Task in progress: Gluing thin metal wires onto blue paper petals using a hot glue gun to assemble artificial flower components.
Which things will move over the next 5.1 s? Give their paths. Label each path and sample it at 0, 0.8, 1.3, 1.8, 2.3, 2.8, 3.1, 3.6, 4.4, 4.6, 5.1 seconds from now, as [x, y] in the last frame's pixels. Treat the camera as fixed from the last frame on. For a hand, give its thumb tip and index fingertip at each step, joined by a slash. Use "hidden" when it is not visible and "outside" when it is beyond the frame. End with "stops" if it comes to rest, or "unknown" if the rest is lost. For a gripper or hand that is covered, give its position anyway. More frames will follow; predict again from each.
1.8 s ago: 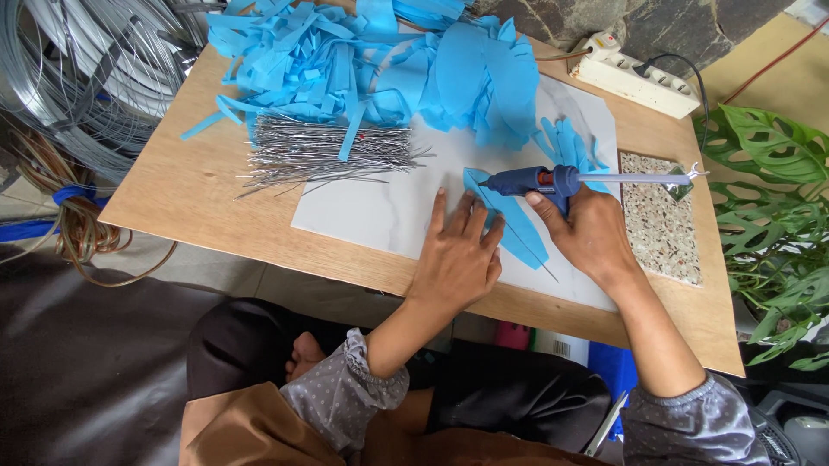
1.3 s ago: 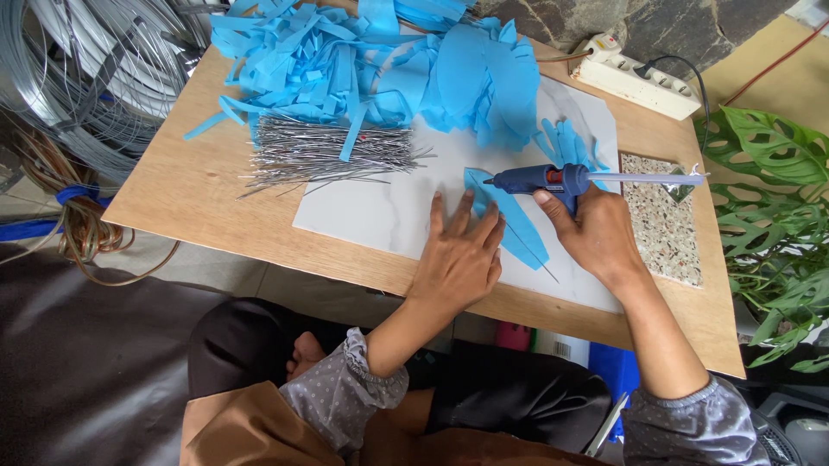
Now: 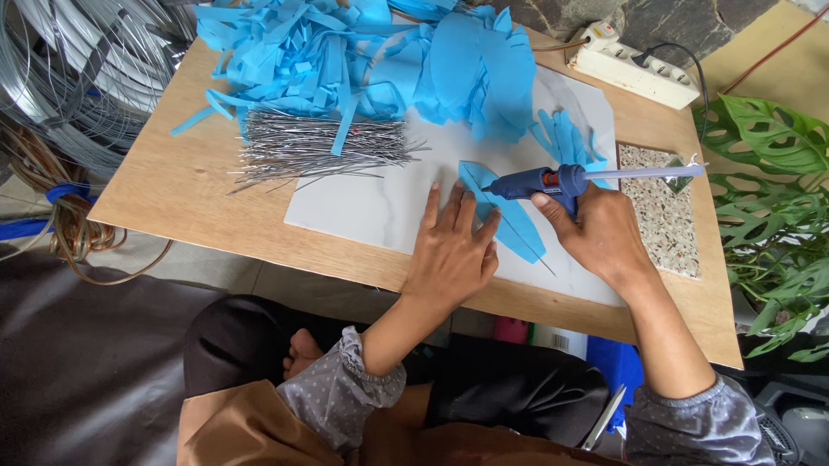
blue hot glue gun: [547, 184] [555, 192] [555, 192] [555, 192] [555, 194] [555, 195] [555, 195] [553, 194] [561, 210] [546, 227] [690, 184]
right hand: [537, 201]/[567, 216] [546, 211]/[581, 228] [547, 211]/[582, 227] [546, 211]/[580, 228] [548, 215]/[582, 229] [547, 216]/[581, 229] [548, 215]/[581, 228] [542, 215]/[577, 228] [556, 241]/[569, 220] [575, 242]/[566, 214] [700, 210]/[720, 180]

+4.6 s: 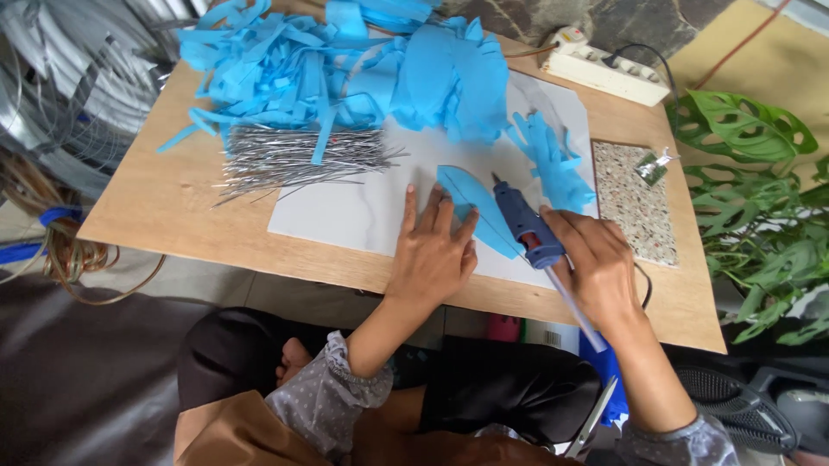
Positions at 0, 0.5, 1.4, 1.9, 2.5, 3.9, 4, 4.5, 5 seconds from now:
blue hot glue gun: [526, 225] [675, 177] [653, 184] stops
narrow blue paper strip: hidden hidden [544, 190] [547, 221] [540, 279] [478, 184] stops
left hand: [468, 240]/[475, 213] [473, 238]/[478, 211] [475, 246]/[479, 214] [525, 241]/[531, 235] [540, 254]/[534, 248] [396, 163]/[411, 162] [397, 162]/[416, 149] [401, 183]/[433, 139] [412, 183]/[443, 170]
right hand: [551, 238]/[541, 211] [677, 201]/[692, 172] [542, 185]/[548, 172] [547, 233]/[546, 229] [609, 366]/[603, 350] [457, 174]/[457, 173] [457, 174]/[459, 176] [456, 185]/[456, 187] [467, 183]/[458, 183]

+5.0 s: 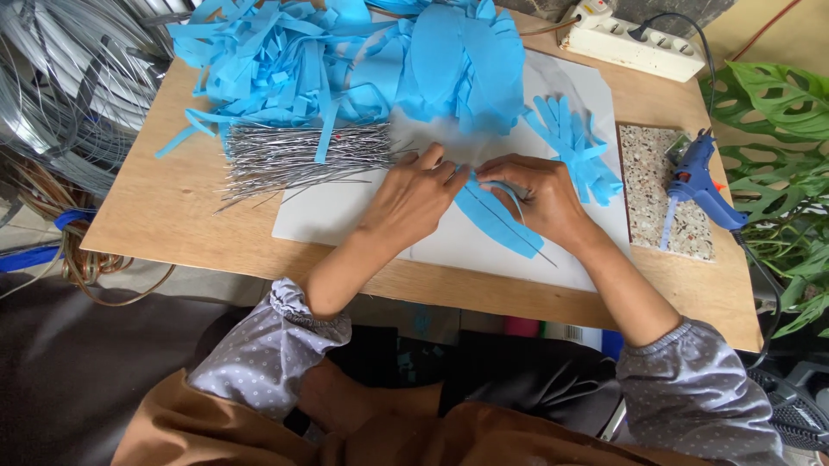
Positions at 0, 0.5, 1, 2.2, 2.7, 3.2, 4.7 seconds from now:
blue hot glue gun: [696, 177] [696, 177] [696, 177] [696, 177] [696, 177] [696, 177] [670, 183]
blue paper petal with wire: [494, 214] [491, 207] [486, 209] [471, 205] [477, 199] [477, 194] [485, 208]
narrow blue paper strip: [501, 189] [500, 201] [490, 200] [479, 198] [486, 203] [485, 208] [483, 166]
left hand: [432, 183]/[465, 169] [438, 181]/[461, 174] [441, 192]/[463, 182] [445, 192]/[464, 184] [455, 196]/[477, 184] [471, 207]/[476, 189] [480, 177]/[469, 185]
right hand: [490, 184]/[481, 185] [494, 191]/[485, 197] [498, 193]/[488, 204] [507, 227]/[482, 221] [504, 212]/[494, 216] [503, 212]/[494, 217] [675, 186]/[629, 213]

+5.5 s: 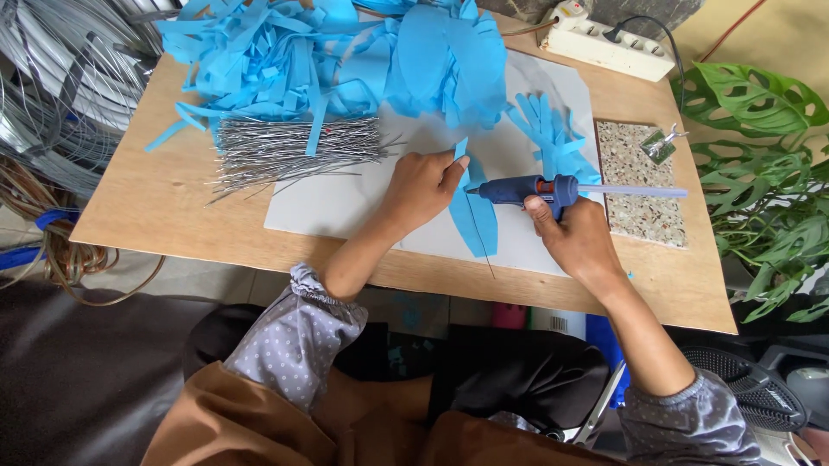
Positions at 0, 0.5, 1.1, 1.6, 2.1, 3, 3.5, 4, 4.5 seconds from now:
blue hot glue gun: [538, 192] [539, 194] [544, 199] [542, 200] [549, 201] [547, 213] [554, 221] [553, 221] [559, 227]
narrow blue paper strip: [461, 155] [466, 162] [470, 165] stops
left hand: [458, 160]/[445, 186] [465, 167]/[454, 184] [466, 175]/[465, 169] stops
right hand: [529, 197]/[540, 239] [526, 200]/[542, 236] [534, 208]/[555, 243] [529, 211]/[562, 246] [537, 214]/[571, 250] [529, 222]/[564, 255] [540, 235]/[569, 261] [537, 235]/[569, 257] [545, 236]/[566, 250]

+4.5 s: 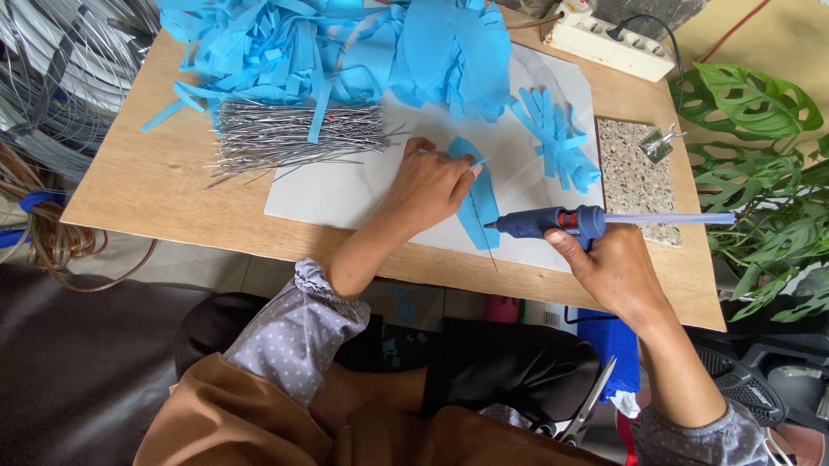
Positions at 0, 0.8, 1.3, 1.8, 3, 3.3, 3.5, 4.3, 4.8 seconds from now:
blue hot glue gun: [562, 223] [564, 225] [570, 232] [568, 235] [687, 197] [673, 148] [680, 143] [650, 170] [662, 168]
right hand: [549, 231]/[569, 245] [553, 243]/[563, 238] [561, 247]/[570, 241] [559, 247]/[566, 246] [679, 209]/[705, 200] [672, 174]/[692, 148] [670, 157]/[698, 141] [651, 198]/[668, 168] [491, 197]/[487, 154]

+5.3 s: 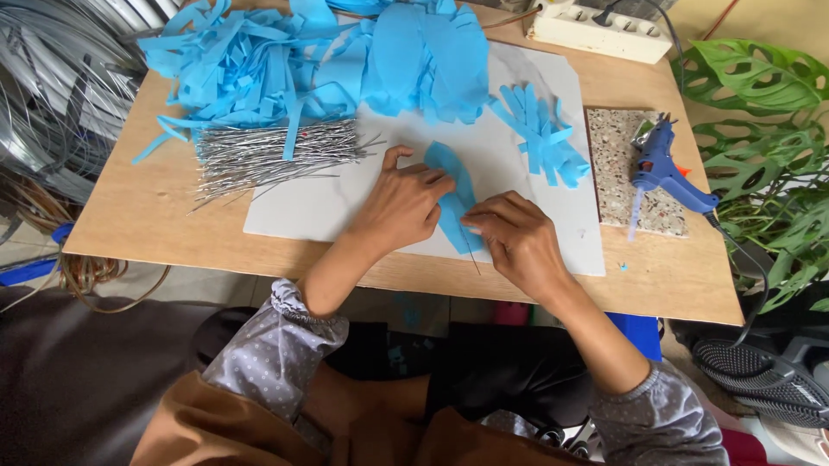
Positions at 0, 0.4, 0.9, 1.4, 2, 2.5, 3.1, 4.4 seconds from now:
left hand: [429, 196]/[450, 183] [431, 199]/[451, 190] [452, 205]/[450, 196] [461, 216]/[452, 196] [445, 203]/[450, 194] [438, 222]/[450, 211] [443, 192]/[445, 172] [436, 214]/[441, 194]
right hand: [476, 220]/[463, 227] [473, 224]/[467, 229] [471, 234]/[465, 238] [494, 242]/[471, 245] [529, 239]/[484, 226] [489, 240]/[454, 220] [488, 245]/[452, 222] [515, 257]/[493, 237]

